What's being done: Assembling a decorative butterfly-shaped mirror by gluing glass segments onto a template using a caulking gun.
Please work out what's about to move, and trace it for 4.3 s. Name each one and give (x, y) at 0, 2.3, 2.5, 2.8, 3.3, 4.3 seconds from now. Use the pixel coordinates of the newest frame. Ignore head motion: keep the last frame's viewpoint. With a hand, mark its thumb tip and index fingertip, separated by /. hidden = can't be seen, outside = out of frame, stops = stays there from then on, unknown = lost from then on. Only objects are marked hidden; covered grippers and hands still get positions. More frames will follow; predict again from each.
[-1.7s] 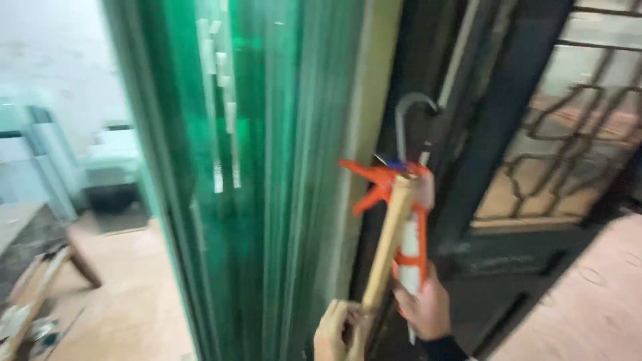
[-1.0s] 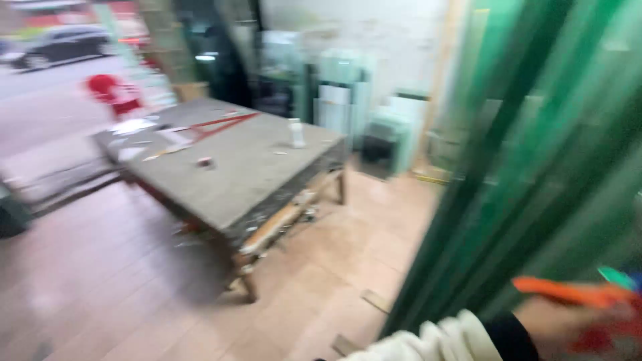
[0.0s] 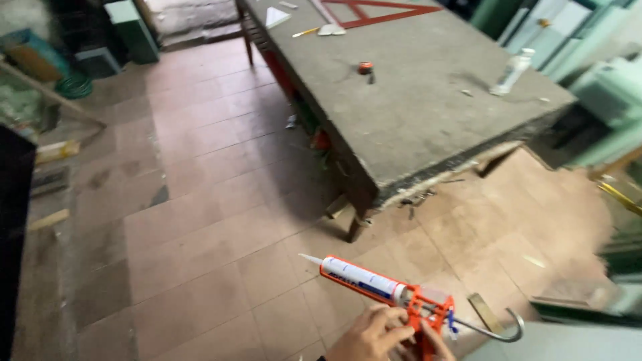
orange caulking gun: (393, 293) hidden hidden hidden (290, 11) (283, 31)
left hand: (395, 342)/(409, 333) outside (206, 12)/(198, 11) (243, 6)/(231, 8) outside outside

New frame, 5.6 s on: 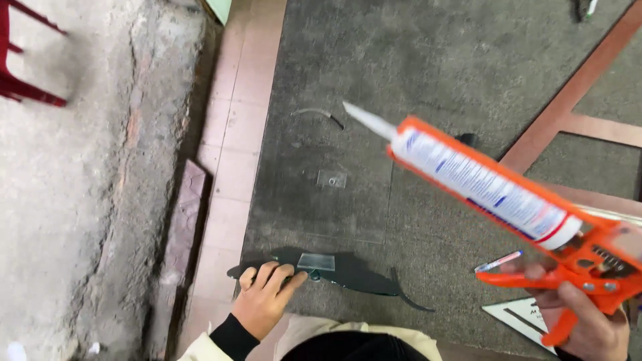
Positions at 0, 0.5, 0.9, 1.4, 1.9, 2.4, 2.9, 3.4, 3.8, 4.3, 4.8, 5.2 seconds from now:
orange caulking gun: (527, 209) (480, 202) (428, 197) (427, 183) stops
small glass plate with a hole: (332, 179) (332, 179) (332, 179) (332, 179) (322, 214) (312, 280) (313, 283) (311, 277) (314, 277) (317, 274) (317, 274) (315, 280)
left hand: (277, 279)/(301, 274) (278, 296)/(286, 299) (264, 288)/(265, 267) (266, 292)/(240, 270) (283, 296)/(274, 298) (285, 292)/(291, 290) (286, 302)/(298, 292) (283, 299)/(299, 290) (283, 298)/(300, 291) (287, 297)/(300, 289) (290, 282)/(301, 280) (287, 287)/(298, 280)
right hand: (566, 289)/(546, 269) (493, 247)/(488, 240) (457, 242)/(448, 224) (335, 185)/(339, 163) (329, 217)/(336, 219) (326, 294)/(316, 280) (326, 302)/(313, 285) (325, 293)/(323, 290) (330, 293)/(327, 286) (426, 217)/(423, 188) (333, 275)/(327, 263) (323, 290)/(321, 285)

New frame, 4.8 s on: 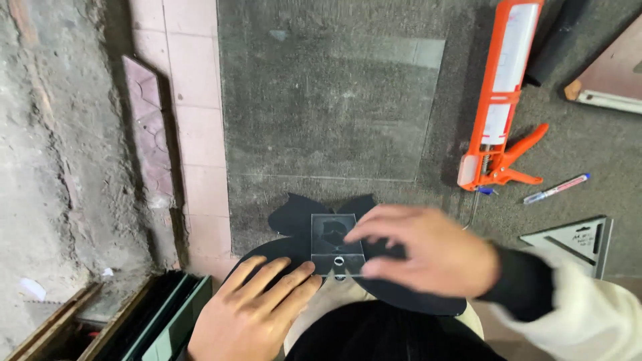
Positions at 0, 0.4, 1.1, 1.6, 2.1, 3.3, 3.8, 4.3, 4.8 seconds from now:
orange caulking gun: (501, 100) (501, 100) (501, 100) (486, 109) (589, 208) (531, 223) (552, 223) (473, 218) (472, 211)
butterfly-shaped mirror: (335, 243) (329, 240) (332, 245) (332, 242) (334, 248) (331, 263) stops
small glass plate with a hole: (338, 265) (332, 264) (339, 112) (339, 112) (339, 112) (339, 112) (339, 112) (336, 107) (336, 107)
left hand: (302, 293)/(315, 280) (298, 304)/(312, 282) (298, 285)/(299, 283) (284, 274)/(294, 272) (294, 289)/(301, 282) (320, 307)/(315, 259) (311, 147)/(321, 103) (318, 112)/(319, 88) (320, 110)/(321, 91)
right hand: (362, 271)/(347, 244) (344, 275)/(338, 262) (388, 94)/(382, 62) (513, 178)/(503, 147) (593, 281)/(570, 255) (539, 281)/(518, 265) (552, 292)/(538, 282) (496, 278)/(474, 271) (495, 265)/(479, 265)

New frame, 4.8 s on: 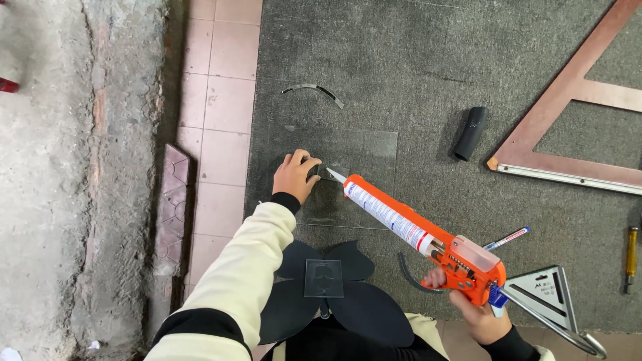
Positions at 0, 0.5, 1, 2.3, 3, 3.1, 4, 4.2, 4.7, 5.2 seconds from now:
orange caulking gun: (419, 237) (415, 239) (440, 250) (438, 252) (442, 112) (437, 115) (407, 166) stops
small glass plate with a hole: (327, 172) (327, 174) (331, 174) (332, 174) (330, 177) (328, 178) (338, 258) (335, 271) (333, 291) (327, 298)
left hand: (316, 177)/(317, 164) (317, 178)/(317, 164) (317, 177)/(317, 165) (316, 177)/(317, 165) (316, 185)/(318, 169) (312, 187)/(315, 171) (313, 247)/(322, 239) (312, 262)/(320, 251) (290, 340)/(289, 307) (298, 333)/(299, 291)
right hand: (448, 285)/(436, 286) (445, 282)/(438, 291) (499, 320)/(480, 318) (472, 307)/(478, 257) (461, 170)/(458, 148) (456, 173)/(452, 148) (349, 251)/(335, 253) (346, 268)/(333, 268) (341, 302)/(334, 294) (338, 308)/(329, 297)

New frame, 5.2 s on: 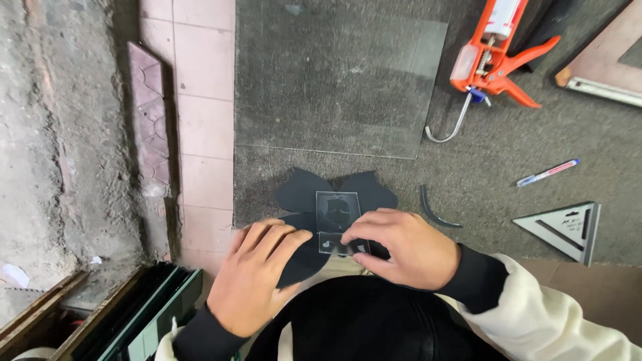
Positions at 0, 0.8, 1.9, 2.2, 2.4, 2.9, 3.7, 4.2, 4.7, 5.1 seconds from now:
left hand: (307, 281)/(308, 237) (299, 284)/(315, 250) (296, 287)/(315, 255) (296, 287)/(315, 255) (296, 287)/(315, 254) (293, 286)/(314, 252) (292, 294)/(317, 244) stops
right hand: (355, 256)/(344, 243) (347, 262)/(339, 246) (350, 259)/(338, 235) (351, 261)/(338, 226) (349, 260)/(349, 245) (414, 205)/(379, 181) (358, 282)/(353, 243) (358, 277)/(351, 246) stops

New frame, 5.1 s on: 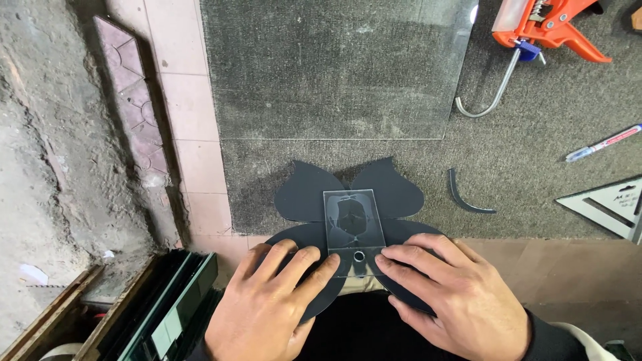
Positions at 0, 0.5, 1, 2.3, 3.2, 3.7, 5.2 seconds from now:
left hand: (311, 315)/(334, 257) (309, 310)/(339, 257) (309, 313)/(338, 259) (307, 311)/(322, 257) (308, 312)/(316, 259) (307, 314)/(317, 259) (314, 309)/(327, 270)
right hand: (388, 295)/(377, 261) (386, 296)/(387, 253) (385, 294)/(381, 262) (386, 292)/(378, 252) (375, 296)/(385, 254) (377, 298)/(384, 256) (376, 297)/(372, 263)

